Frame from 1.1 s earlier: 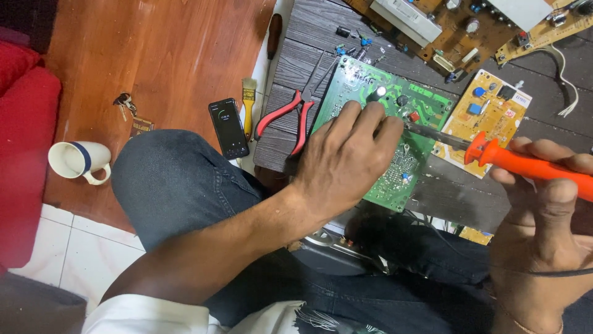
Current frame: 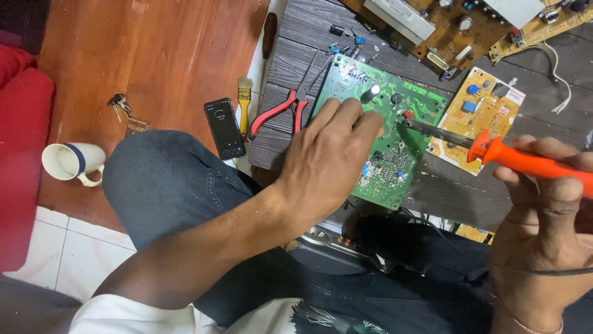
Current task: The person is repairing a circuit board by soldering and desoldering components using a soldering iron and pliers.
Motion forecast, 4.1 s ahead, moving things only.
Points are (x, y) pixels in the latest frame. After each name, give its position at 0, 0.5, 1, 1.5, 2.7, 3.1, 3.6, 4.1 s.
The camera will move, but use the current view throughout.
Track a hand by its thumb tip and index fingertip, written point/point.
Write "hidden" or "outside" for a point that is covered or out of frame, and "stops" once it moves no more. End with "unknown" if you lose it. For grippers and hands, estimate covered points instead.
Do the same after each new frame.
left hand: (354, 132)/(369, 131) (349, 127)/(366, 131) (353, 125)/(366, 129) (359, 123)/(367, 126) (365, 130)/(377, 125) (357, 133)/(373, 132) (358, 130)/(369, 132) (360, 129)/(370, 128)
right hand: (572, 180)/(574, 158) (563, 181)/(570, 159) (561, 179)/(571, 158) (557, 181)/(566, 159) stops

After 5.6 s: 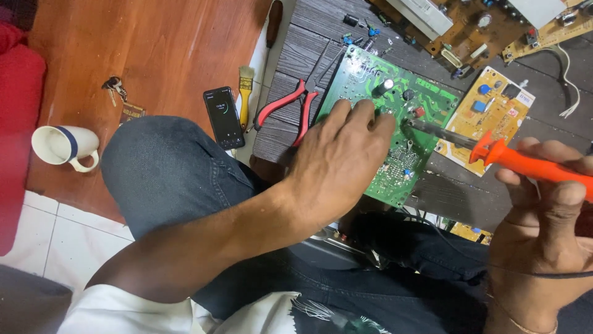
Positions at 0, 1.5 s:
left hand: (359, 143)/(376, 128) (367, 121)/(383, 118)
right hand: (573, 186)/(570, 163) (585, 191)/(579, 165)

